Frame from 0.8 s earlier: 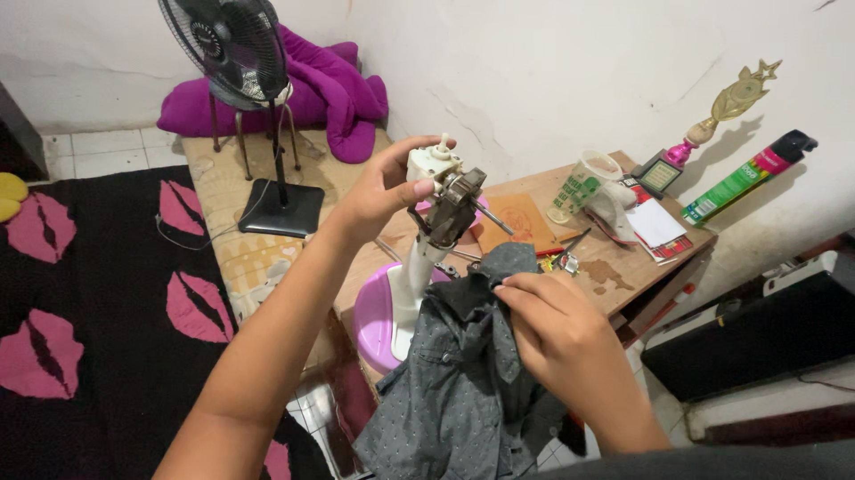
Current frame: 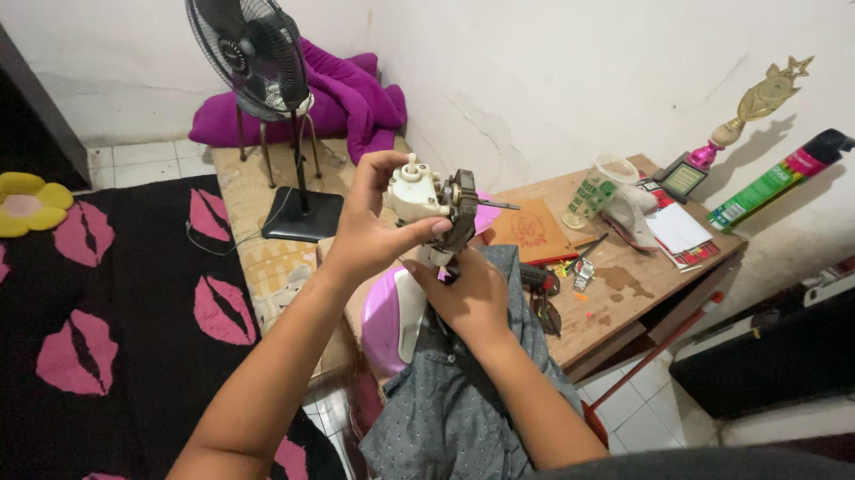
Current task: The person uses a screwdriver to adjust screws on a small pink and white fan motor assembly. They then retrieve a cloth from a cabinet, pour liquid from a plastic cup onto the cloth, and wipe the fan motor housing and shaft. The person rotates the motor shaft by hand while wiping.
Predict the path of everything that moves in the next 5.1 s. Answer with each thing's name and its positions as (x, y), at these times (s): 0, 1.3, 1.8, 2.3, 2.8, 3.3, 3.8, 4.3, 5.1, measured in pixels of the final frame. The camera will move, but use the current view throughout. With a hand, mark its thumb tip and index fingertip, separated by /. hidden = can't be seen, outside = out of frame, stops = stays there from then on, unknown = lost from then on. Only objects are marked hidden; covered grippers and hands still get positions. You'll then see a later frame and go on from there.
pink and white fan with exposed motor: (438, 240) (437, 244) (438, 241) (438, 239) (443, 233) (449, 229) (457, 223) (461, 223) (462, 228)
white plastic fan gearbox: (415, 192) (411, 192) (406, 190) (403, 190) (404, 188) (408, 194) (398, 197) (393, 204) (400, 193)
left hand: (444, 228)/(407, 161) (395, 203)/(403, 158) (393, 206)/(397, 157) (387, 209)/(392, 157) (389, 210)/(393, 158) (394, 214)/(398, 164) (389, 222)/(382, 168) (397, 236)/(368, 179) (367, 187)/(409, 163)
right hand: (411, 265)/(436, 257) (414, 258)/(430, 253) (413, 258)/(431, 251) (412, 259)/(434, 258) (504, 230)/(520, 169) (468, 227)/(475, 176) stops

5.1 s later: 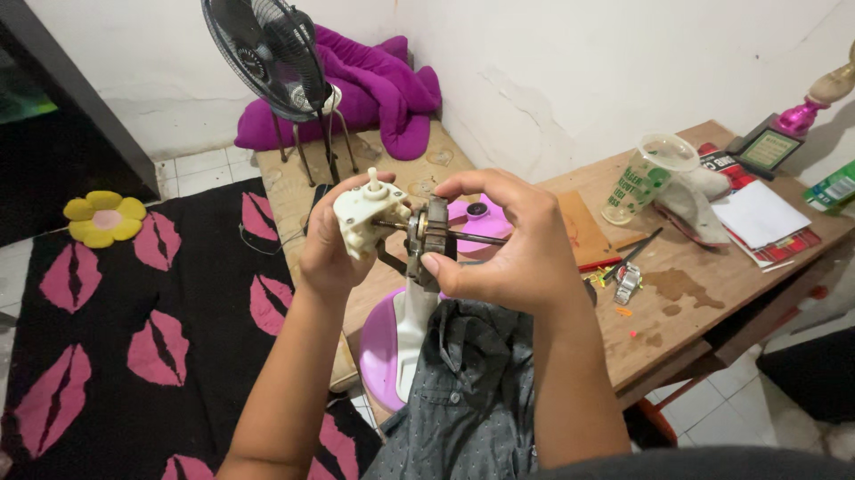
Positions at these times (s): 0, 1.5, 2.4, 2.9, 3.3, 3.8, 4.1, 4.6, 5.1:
pink and white fan with exposed motor: (426, 260) (425, 254) (420, 237) (415, 229) stops
white plastic fan gearbox: (369, 213) (359, 208) (361, 221) (355, 222) (349, 224) (350, 226) (354, 226) (349, 216) (345, 215)
left hand: (323, 214)/(382, 176) (328, 230)/(352, 170) (347, 257)/(341, 185) (349, 267)/(333, 192) (355, 271)/(321, 196) (356, 271)/(324, 195) (354, 269)/(327, 197) (347, 251)/(323, 187) (338, 245)/(316, 187)
right hand: (433, 262)/(444, 198) (440, 250)/(446, 188) (424, 241)/(417, 169) (425, 246)/(410, 166) (429, 243)/(412, 167) (431, 247)/(410, 169) (432, 250)/(405, 172) (470, 225)/(469, 173) (486, 220)/(486, 203)

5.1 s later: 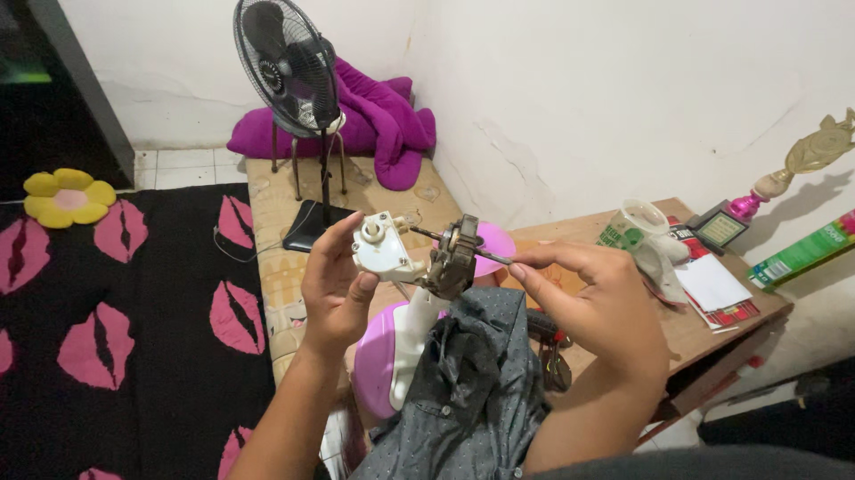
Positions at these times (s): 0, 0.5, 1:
white plastic fan gearbox: (382, 248) (380, 247) (364, 245)
left hand: (374, 277)/(356, 217) (385, 277)/(346, 225) (373, 276)/(325, 224)
right hand: (520, 272)/(519, 256) (502, 277)/(503, 268) (486, 275)/(489, 259)

